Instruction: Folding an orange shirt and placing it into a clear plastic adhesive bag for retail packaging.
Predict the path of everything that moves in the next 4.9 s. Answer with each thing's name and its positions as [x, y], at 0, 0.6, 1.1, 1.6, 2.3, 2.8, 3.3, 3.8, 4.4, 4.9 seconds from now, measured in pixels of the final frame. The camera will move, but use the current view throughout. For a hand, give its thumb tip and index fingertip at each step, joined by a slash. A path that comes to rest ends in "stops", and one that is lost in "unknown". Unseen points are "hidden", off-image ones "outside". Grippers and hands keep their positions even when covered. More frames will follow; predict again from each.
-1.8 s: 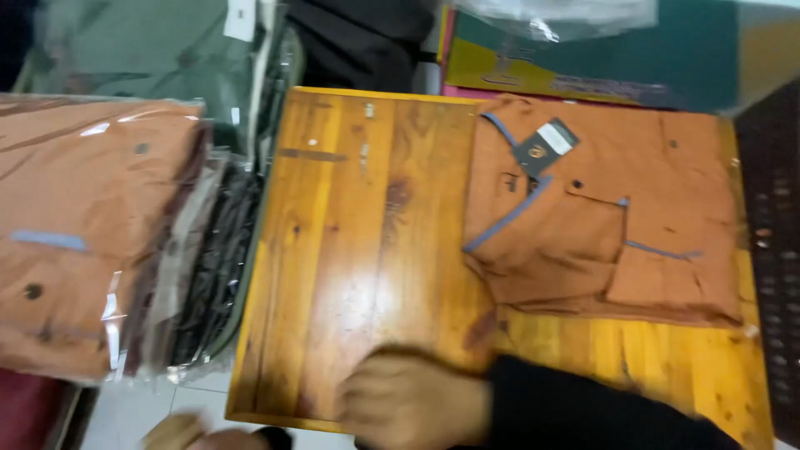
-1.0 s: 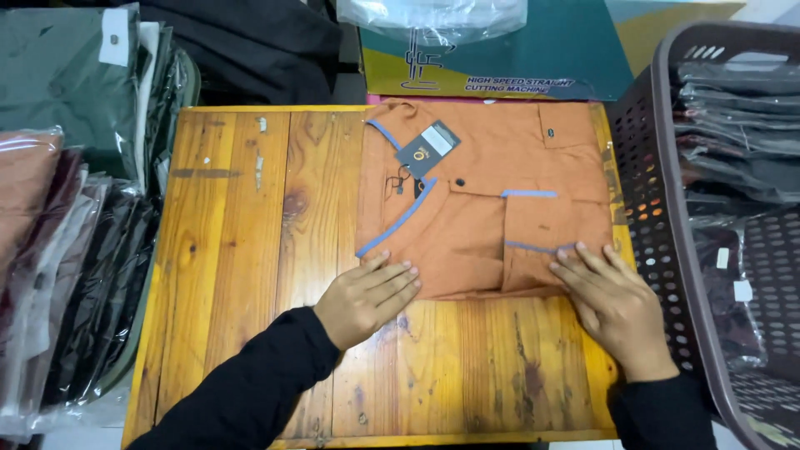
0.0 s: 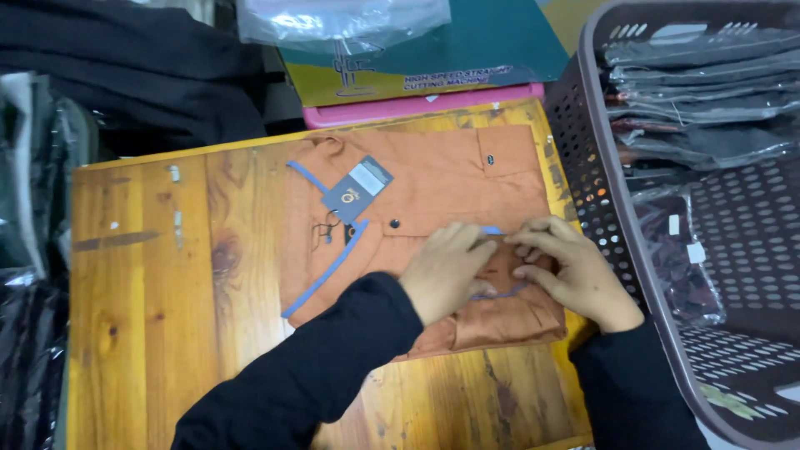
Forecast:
left hand: [487, 290]/[493, 249] [478, 292]/[484, 250] [481, 283]/[479, 275] [482, 272]/[482, 274] [484, 272]/[482, 266] [480, 281]/[479, 269] [482, 283]/[479, 270] [481, 287]/[481, 272] [485, 281]/[485, 261] [481, 259]/[490, 211]
right hand: [510, 269]/[508, 242] [495, 276]/[487, 260] [495, 280]/[492, 265] [490, 286]/[494, 281] [492, 276]/[490, 263] [490, 275]/[493, 269] [496, 274]/[501, 270] [496, 275]/[502, 268] [493, 265]/[493, 259] [475, 280]/[471, 236]

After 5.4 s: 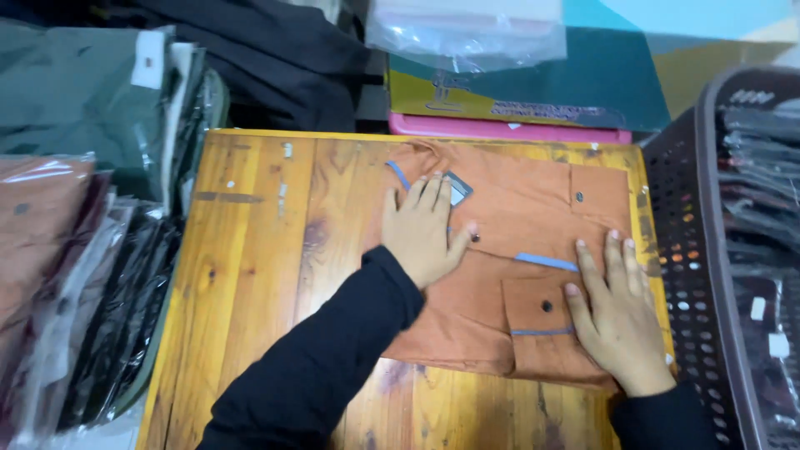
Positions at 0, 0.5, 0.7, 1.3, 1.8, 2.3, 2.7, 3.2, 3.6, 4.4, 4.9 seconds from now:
left hand: [470, 218]/[447, 180] [409, 156]/[403, 160] [389, 135]/[392, 135] [418, 150]/[406, 160] [426, 161]/[413, 158] [420, 140]/[403, 153] [406, 132]/[404, 131] [463, 221]/[430, 160] [411, 114]/[400, 106] [426, 63]/[445, 5] [426, 31]/[440, 3]
right hand: [573, 291]/[583, 243] [571, 292]/[581, 245] [572, 293]/[582, 246] [573, 295]/[589, 247] [408, 373]/[414, 349] [421, 379]/[416, 373] [414, 382]/[410, 374] [574, 228]/[601, 191] [569, 155]/[582, 163] [491, 63]/[502, 28] [481, 71]/[500, 26]

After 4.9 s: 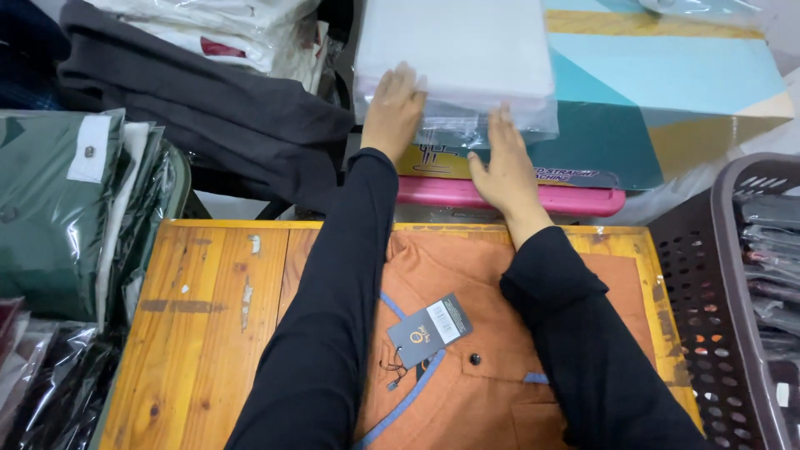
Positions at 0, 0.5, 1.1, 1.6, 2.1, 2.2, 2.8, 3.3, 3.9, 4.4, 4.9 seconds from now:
orange shirt with blue trim and tag: [500, 369] [500, 369] [500, 369] [500, 369] [500, 369] [500, 369] [500, 369] [500, 369] [500, 369] [510, 383] [517, 393]
clear plastic bag: hidden hidden hidden [458, 61] [453, 73] [443, 93] [388, 351] [381, 381] [364, 324] [289, 364] [217, 394]
left hand: [410, 105]/[424, 77] [427, 111]/[422, 99] [434, 105]/[433, 108] [460, 161]/[466, 143] [450, 143]/[449, 94] [451, 144]/[449, 92] [404, 173]/[432, 151] [231, 268]/[311, 236] [221, 335]/[174, 309] outside/[235, 421] outside/[278, 391]
right hand: [472, 152]/[491, 106] [487, 147]/[507, 100] [467, 162]/[457, 156] [481, 152]/[478, 119] [448, 166]/[450, 157] [435, 191]/[434, 183] outside [517, 444]/[492, 435] [536, 396]/[595, 328] [542, 405]/[537, 341] [555, 428]/[564, 353]

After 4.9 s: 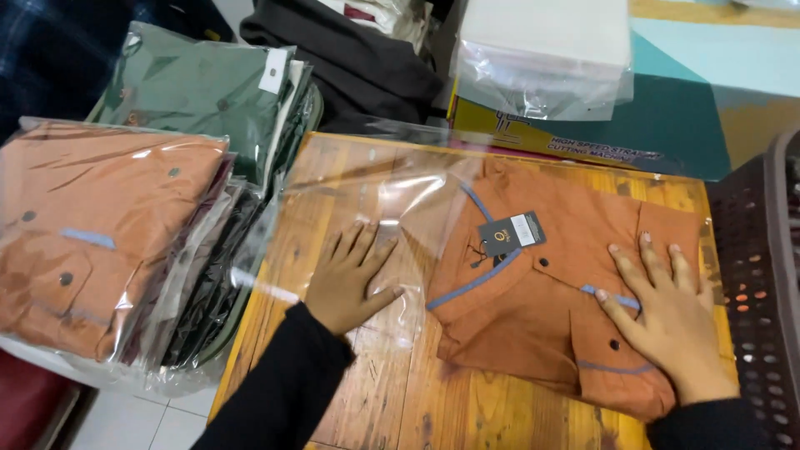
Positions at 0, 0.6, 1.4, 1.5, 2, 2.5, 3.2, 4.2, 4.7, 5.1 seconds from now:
orange shirt with blue trim and tag: [569, 285] [582, 315] [582, 342] [582, 342] [582, 342] [582, 342] [583, 361] [535, 377] [538, 337] [534, 333]
clear plastic bag: [356, 231] [349, 246] [336, 143] [324, 126] [313, 147] [341, 181] [355, 209] [401, 203] [391, 204] [388, 204]
left hand: [402, 290]/[395, 239] [378, 326]/[383, 275] [356, 213]/[358, 182] [337, 210]/[336, 168] [326, 262]/[325, 235] [401, 307]/[403, 232] [411, 279]/[409, 241] [442, 268]/[444, 234] [442, 275]/[449, 237] [435, 260]/[441, 238]
right hand: [600, 295]/[614, 247] [585, 243]/[597, 200] [542, 253]/[558, 212] [494, 286]/[502, 222] [436, 241]/[411, 232] [471, 218]/[443, 221] [561, 244]/[577, 265] [493, 262]/[502, 239] [519, 220]/[548, 202] [527, 221]/[543, 203]

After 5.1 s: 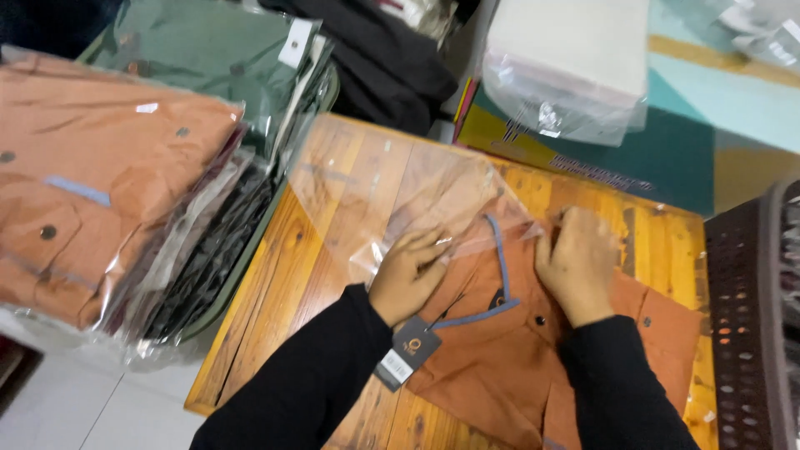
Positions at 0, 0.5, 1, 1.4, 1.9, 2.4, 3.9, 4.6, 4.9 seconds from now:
orange shirt with blue trim and tag: [552, 350] [551, 344] [544, 343] [549, 347] [532, 338] [526, 335] [518, 316] [509, 313] [517, 312]
left hand: [445, 263]/[454, 241] [441, 269]/[452, 245] [444, 274]/[451, 246] [404, 307]/[423, 264] [392, 316]/[396, 281] [385, 310]/[386, 274] [399, 311]/[400, 277] [395, 307]/[397, 272] [396, 303]/[390, 268]
right hand: [539, 236]/[558, 220] [424, 366]/[403, 353] [583, 359]/[555, 341] [426, 408]/[425, 353] [443, 343]/[424, 310] [439, 326]/[414, 290] [443, 354]/[428, 305] [451, 419]/[472, 372] [465, 380]/[497, 326]

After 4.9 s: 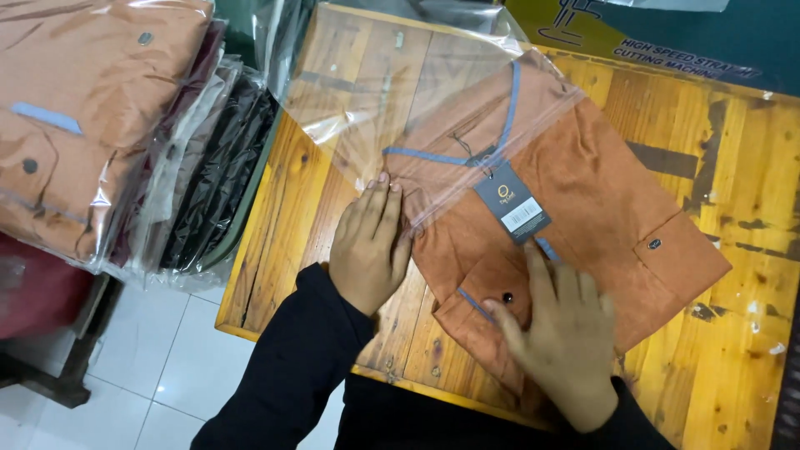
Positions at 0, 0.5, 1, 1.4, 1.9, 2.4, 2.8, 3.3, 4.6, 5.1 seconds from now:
orange shirt with blue trim and tag: [548, 235] [545, 230] [545, 223] [515, 213] [500, 233] [495, 258] [497, 257] [496, 259] [473, 245] [486, 250]
clear plastic bag: [425, 103] [421, 102] [421, 108] [402, 97] [402, 92] [503, 69] [499, 67] [495, 52] [478, 72] [494, 75]
left hand: [410, 226]/[399, 187] [402, 225]/[397, 187] [391, 219]/[387, 214] [390, 232]/[385, 220] [400, 235]/[373, 207] [395, 185]/[389, 139] [410, 139]/[395, 112] [423, 171]/[389, 109] [368, 178]/[369, 175] [387, 189]/[372, 135]
right hand: [485, 307]/[525, 250] [517, 291]/[529, 273] [422, 277]/[427, 228] [415, 266]/[409, 235] [532, 78]/[536, 47] [668, 191]/[656, 172] [600, 141]/[602, 133] [647, 133]/[639, 114] [389, 184]/[378, 137] [604, 206]/[627, 172]

